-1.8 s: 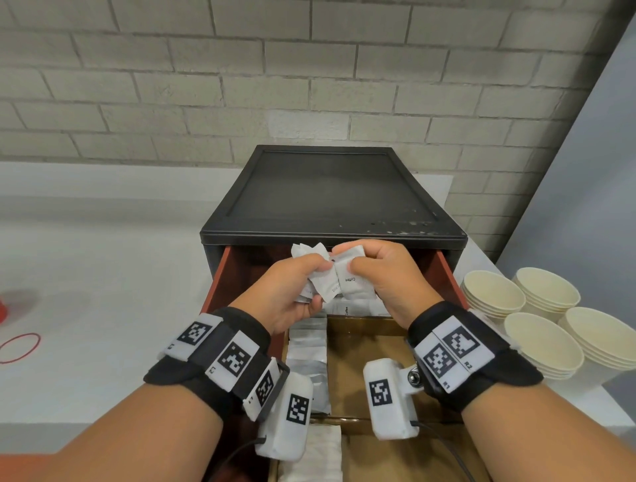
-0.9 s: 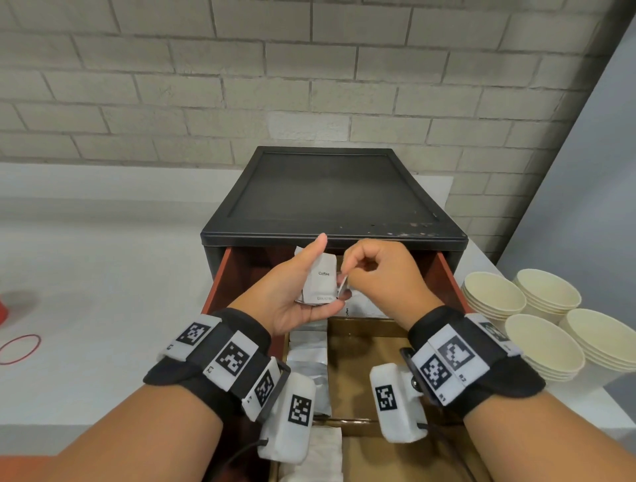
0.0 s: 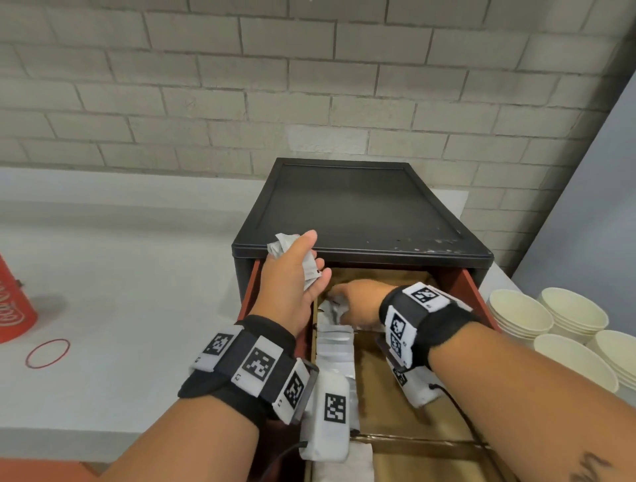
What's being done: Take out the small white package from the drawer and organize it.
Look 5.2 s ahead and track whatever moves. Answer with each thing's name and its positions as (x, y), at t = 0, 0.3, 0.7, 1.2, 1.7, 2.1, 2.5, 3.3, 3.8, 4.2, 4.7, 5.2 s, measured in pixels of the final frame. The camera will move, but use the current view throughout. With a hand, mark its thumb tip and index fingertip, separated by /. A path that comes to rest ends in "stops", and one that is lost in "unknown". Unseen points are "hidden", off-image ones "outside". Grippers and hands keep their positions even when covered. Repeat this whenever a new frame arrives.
bunch of small white sachets: (296, 256) (300, 258) (307, 260) (324, 270) (337, 276) (336, 272) (333, 272) (344, 283) (331, 282) (333, 286) (329, 291) (341, 286)
left hand: (318, 234)/(312, 236) (320, 237)/(313, 239) (328, 244)/(319, 241) (347, 266)/(336, 248) (362, 263)/(360, 256) (363, 279)/(356, 258) (356, 275)/(352, 258) (360, 302)/(359, 277) (354, 287)/(348, 273) (350, 296)/(341, 276) (352, 290)/(340, 285) (373, 289)/(365, 272)
right hand: (339, 313)/(330, 297) (337, 325)/(331, 305) (375, 304)/(374, 297) (384, 262)/(380, 252) (376, 263)/(372, 255) (380, 260)/(376, 252) (385, 258)/(388, 250) (376, 281)/(364, 292) (379, 287)/(361, 280) (389, 317)/(380, 302) (387, 288)/(375, 287) (375, 269)/(379, 267)

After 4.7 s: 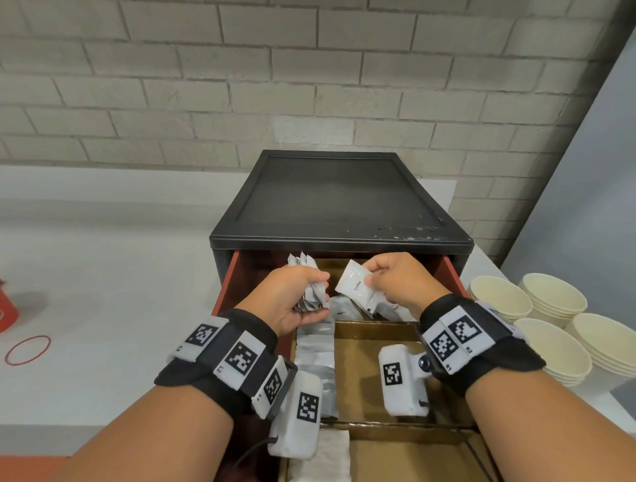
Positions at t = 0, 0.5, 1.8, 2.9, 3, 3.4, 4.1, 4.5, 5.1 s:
bunch of small white sachets: (309, 281) (319, 275) (316, 262) (314, 272) (314, 270) (312, 261) (319, 254) (330, 257) (338, 282)
left hand: (331, 279)/(321, 275) (351, 278)/(344, 260) (332, 263)/(323, 247) (338, 274)/(338, 261) (337, 265)/(338, 255) (332, 251)/(333, 243) (333, 241)/(341, 233) (349, 257)/(351, 241) (333, 240)/(358, 277)
right hand: (367, 276)/(356, 276) (354, 257)/(357, 256) (342, 310)/(332, 294) (339, 254)/(327, 238) (340, 257)/(324, 238) (340, 254)/(323, 236) (343, 259)/(328, 251) (334, 259)/(319, 247) (333, 278)/(315, 274)

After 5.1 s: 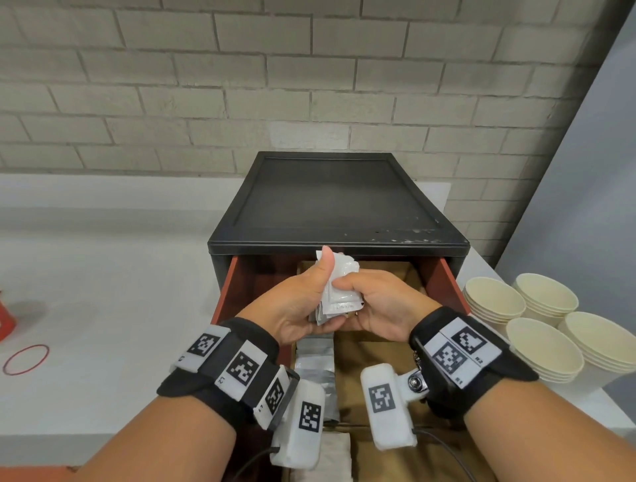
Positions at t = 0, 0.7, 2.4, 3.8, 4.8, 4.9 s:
bunch of small white sachets: (337, 286) (317, 280) (313, 285) stops
left hand: (331, 245)/(356, 281) (301, 264)/(306, 289) (307, 266)/(307, 291) (308, 269)/(313, 293) (313, 264)/(301, 291) (312, 264)/(303, 290)
right hand: (331, 282)/(314, 278) (312, 272)/(325, 277) (325, 305)/(320, 279) (322, 293)/(327, 287) stops

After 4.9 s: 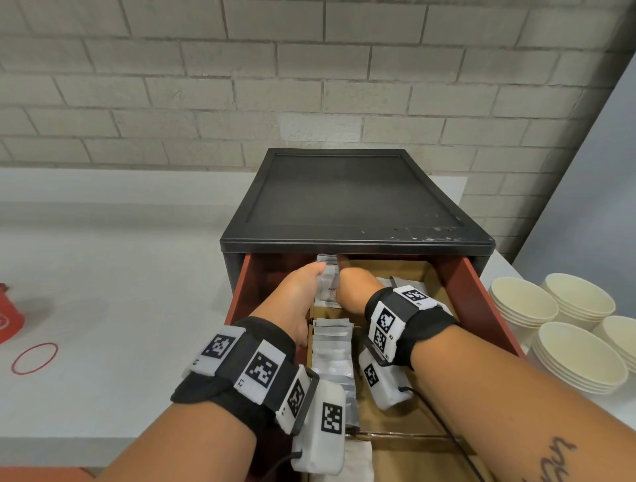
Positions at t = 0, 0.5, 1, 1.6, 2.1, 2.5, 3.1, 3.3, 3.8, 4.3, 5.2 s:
bunch of small white sachets: (327, 280) (330, 281) (334, 283) (330, 282) (333, 268) stops
bunch of small white sachets: (405, 284) (405, 284) (391, 292) (391, 295) (390, 298) (370, 285) (374, 283) (379, 274) (380, 271) (375, 267) (362, 278)
left hand: (328, 262)/(316, 289) (324, 269)/(336, 289) (333, 268)/(335, 278) (328, 271)/(333, 284) (341, 271)/(346, 275) (362, 267)/(368, 265) (349, 274)/(348, 267) (344, 259)/(347, 262) (350, 272)/(356, 261) (347, 278)/(353, 259) (342, 261)/(330, 253)
right hand: (339, 291)/(343, 281) (339, 293)/(341, 280) (359, 320)/(382, 283) (399, 308)/(402, 300) (392, 287)/(381, 280) (366, 274)/(362, 244) (371, 267)/(371, 252) (380, 261)/(379, 242) (377, 262)/(381, 238) (379, 253)/(393, 231) (359, 268)/(371, 243)

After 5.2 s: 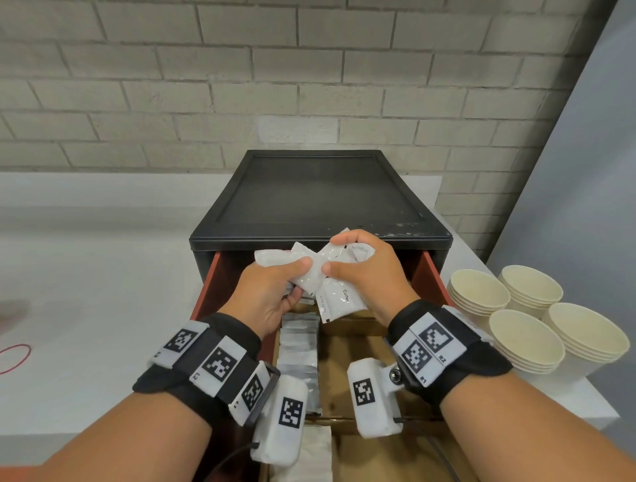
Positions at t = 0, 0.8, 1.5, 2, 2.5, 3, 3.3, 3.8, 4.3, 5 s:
bunch of small white sachets: (326, 272) (324, 283) (340, 279) (329, 278) (330, 281) (323, 271) (323, 276) (325, 274) (318, 261) (317, 270)
left hand: (307, 257)/(298, 250) (302, 254)/(317, 254) (343, 297)/(341, 277) (327, 278)/(328, 258) (322, 276)/(333, 265) (319, 274)/(315, 253) (321, 253)/(322, 258) (320, 269)/(317, 261) (308, 243)/(317, 260) (328, 256)/(327, 254)
right hand: (321, 263)/(332, 238) (314, 277)/(316, 255) (340, 246)/(345, 234) (320, 273)/(327, 249) (327, 262)/(331, 245) (346, 237)/(345, 241) (333, 268)/(333, 256) (347, 256)/(326, 252) (346, 245)/(352, 222) (336, 248)/(331, 242)

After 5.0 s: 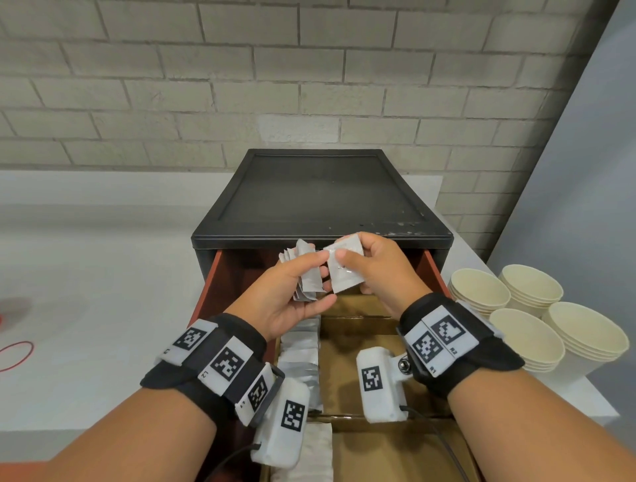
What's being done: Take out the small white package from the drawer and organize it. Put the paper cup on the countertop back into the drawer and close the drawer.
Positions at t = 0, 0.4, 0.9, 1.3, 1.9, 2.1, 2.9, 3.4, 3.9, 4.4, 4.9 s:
bunch of small white sachets: (301, 260) (301, 260) (301, 260) (301, 260) (301, 260) (301, 260) (301, 260) (301, 260) (300, 268) (305, 272) (305, 272)
bunch of small white sachets: (318, 268) (315, 273) (323, 274) (307, 272) (323, 289) (324, 280) (305, 291) (302, 298) (302, 300) (307, 303) (307, 303)
left hand: (329, 255)/(328, 252) (333, 258)/(336, 256) (332, 251)/(342, 263) (322, 253)/(329, 253) (319, 304)/(344, 255) (317, 295)/(328, 270) (290, 271)/(294, 289) (293, 263)/(289, 286) (291, 270)/(298, 291) (336, 269)/(313, 270) (439, 418)/(429, 399)
right hand: (337, 246)/(332, 241) (333, 253)/(320, 233) (335, 251)/(332, 250) (324, 282)/(320, 280) (313, 289)/(297, 278) (313, 283)/(302, 272) (305, 309)/(327, 276) (302, 303)/(305, 291) (307, 269)/(309, 267) (396, 282)/(367, 276) (500, 390)/(467, 363)

